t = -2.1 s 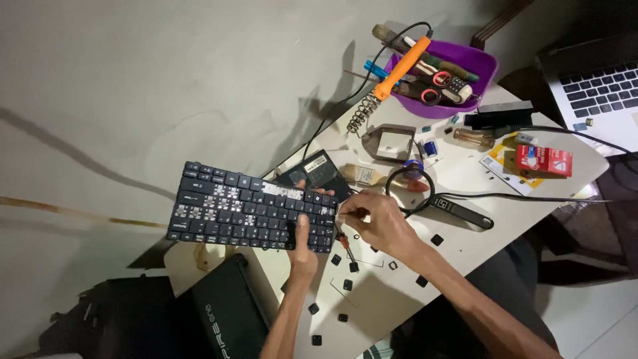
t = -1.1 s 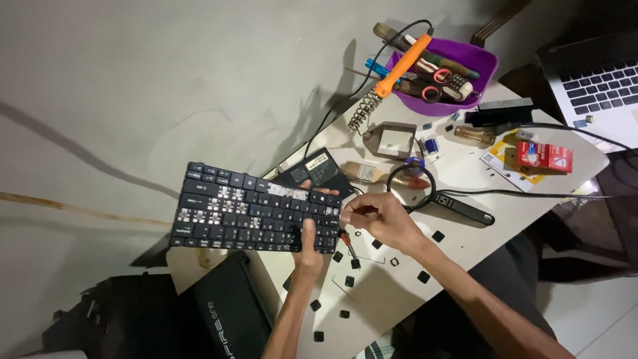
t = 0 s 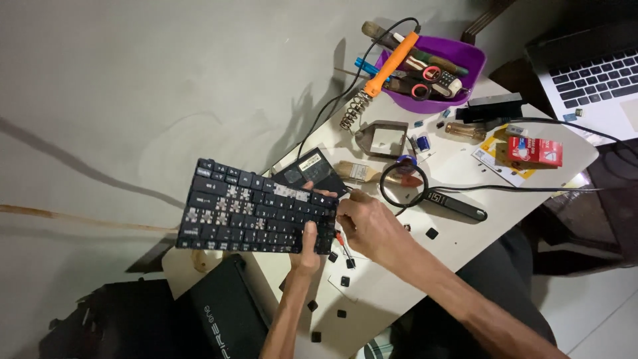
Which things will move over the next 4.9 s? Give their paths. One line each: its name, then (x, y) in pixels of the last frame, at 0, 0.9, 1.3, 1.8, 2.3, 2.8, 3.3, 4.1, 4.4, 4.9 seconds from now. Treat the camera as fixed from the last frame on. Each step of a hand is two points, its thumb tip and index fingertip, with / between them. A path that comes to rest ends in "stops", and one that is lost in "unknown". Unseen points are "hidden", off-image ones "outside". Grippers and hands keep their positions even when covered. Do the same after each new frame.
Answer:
black laptop keyboard: (259, 209) (248, 209) (247, 217) (249, 210) (252, 208) (255, 209) (255, 210) (255, 206) (255, 202) (261, 203)
left hand: (317, 214)/(320, 182) (288, 221)/(297, 185) (287, 224)/(293, 188) (289, 219)/(298, 185) (283, 219)/(298, 183) (287, 221)/(302, 185) (288, 224)/(301, 186) (287, 221)/(303, 184) (290, 220)/(304, 183) (306, 227)/(312, 185)

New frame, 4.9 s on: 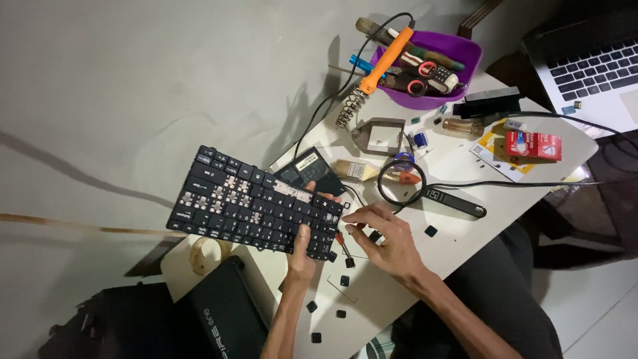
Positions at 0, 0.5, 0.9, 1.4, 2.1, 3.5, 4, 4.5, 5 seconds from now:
black laptop keyboard: (258, 204) (278, 191) (269, 188) (259, 193) (261, 220) (357, 190) (349, 190) (339, 184) (321, 181)
left hand: (304, 228)/(310, 185) (321, 225)/(328, 196) (272, 215)/(314, 186) (269, 211)/(304, 180) (304, 239)/(307, 192) (280, 204)/(325, 221) (253, 216)/(296, 174) (256, 191)/(287, 170) (241, 198)/(271, 175)
right hand: (351, 227)/(343, 221) (341, 231)/(338, 220) (342, 229)/(339, 219) (352, 228)/(347, 218) (340, 243)/(335, 238) (394, 176)/(392, 180) (387, 199)/(382, 195) (368, 197)/(366, 200) (351, 242)/(347, 237)

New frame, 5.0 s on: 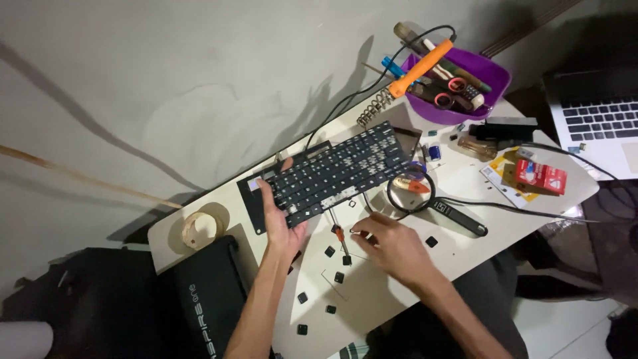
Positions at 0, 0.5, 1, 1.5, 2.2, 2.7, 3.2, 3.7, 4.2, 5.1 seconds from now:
black laptop keyboard: (337, 175) (337, 174) (339, 174) (386, 202) (394, 201) (403, 203) (405, 205) (405, 205) (405, 203) (412, 205)
small orange-handled screwdriver: (340, 234) (349, 230) (377, 224) (381, 217) (384, 217) (368, 226) (361, 226) (361, 225) (375, 223) (387, 213)
left hand: (255, 177)/(287, 160) (253, 175)/(288, 160) (254, 175)/(290, 162) (300, 188)/(336, 179) (315, 182)/(347, 178) (325, 197)/(345, 192) (326, 207)/(344, 190) (324, 203)/(341, 198) (331, 194)/(344, 191) (346, 229)/(345, 199)
right hand: (356, 240)/(352, 234) (348, 238)/(346, 232) (384, 223)/(373, 222) (388, 229)/(369, 222) (381, 217)/(371, 209) (371, 228)/(369, 220) (366, 230)/(365, 225) (364, 230)/(362, 223) (379, 224)/(375, 220) (391, 216)/(386, 209)

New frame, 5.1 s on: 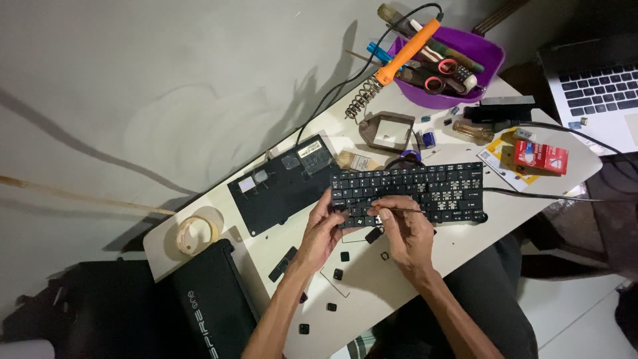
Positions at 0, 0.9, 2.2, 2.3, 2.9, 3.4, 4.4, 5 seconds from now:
small orange-handled screwdriver: (380, 207) (376, 210) (364, 200) (365, 201) (367, 205) (367, 203) (367, 188) (367, 188)
left hand: (341, 224)/(338, 193) (350, 217)/(348, 185) (346, 207)/(337, 179) (344, 205)/(335, 179) (348, 205)/(339, 178) (346, 204)/(338, 177) (338, 203)/(336, 182) (340, 199)/(338, 176)
right hand: (384, 210)/(379, 203) (378, 213)/(373, 207) (375, 201)/(367, 196) (375, 202)/(368, 198) (368, 208)/(362, 202) (371, 204)/(366, 199) (373, 189)/(366, 173) (377, 185)/(370, 171)

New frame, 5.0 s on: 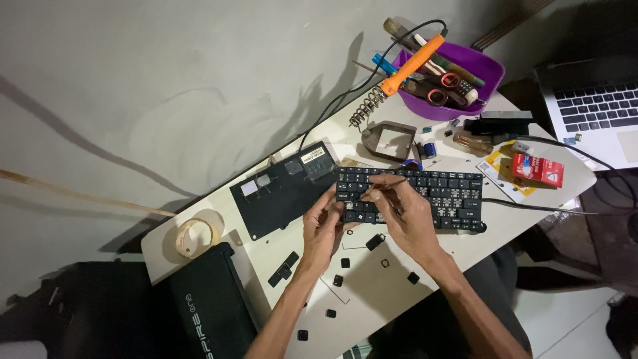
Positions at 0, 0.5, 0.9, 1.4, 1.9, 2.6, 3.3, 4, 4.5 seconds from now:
small orange-handled screwdriver: (369, 194) (365, 193) (357, 187) (367, 195) (363, 194) (354, 194) (353, 194) (429, 221) (466, 264)
left hand: (341, 206)/(339, 183) (340, 204)/(339, 182) (342, 206)/(341, 184) (342, 207)/(341, 184) (343, 204)/(343, 183) (341, 206)/(342, 183) (338, 203)/(344, 184) (328, 207)/(327, 180) (373, 252)/(365, 239)
right hand: (379, 192)/(373, 178) (367, 190)/(365, 183) (354, 186)/(355, 185) (371, 194)/(372, 188) (361, 189)/(361, 183) (346, 202)/(352, 194) (351, 200)/(352, 200) (415, 223)/(412, 220) (454, 263)/(445, 262)

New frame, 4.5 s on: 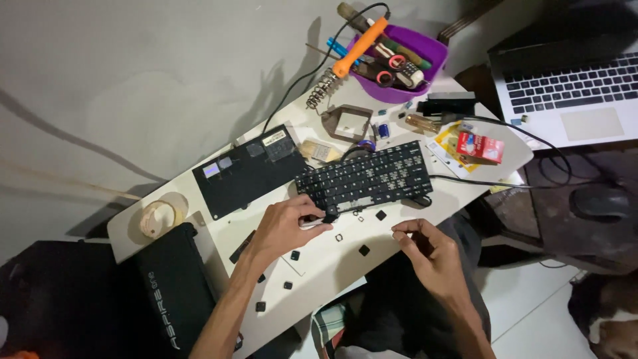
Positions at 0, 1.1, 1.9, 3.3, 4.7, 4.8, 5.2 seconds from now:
small orange-handled screwdriver: (414, 236) (418, 259) (435, 252) (449, 220) (436, 221) stops
wide black keycap: (330, 217) (336, 223) (369, 228) (402, 210) (387, 202) stops
left hand: (330, 227)/(324, 217) (335, 233)/(330, 220) (362, 234)/(364, 231) (399, 216)/(399, 199) (391, 212)/(388, 195) stops
right hand: (402, 235)/(395, 235) (402, 258)/(395, 252) (419, 249)/(409, 244) (427, 211)/(418, 219) (418, 221)/(414, 210) stops

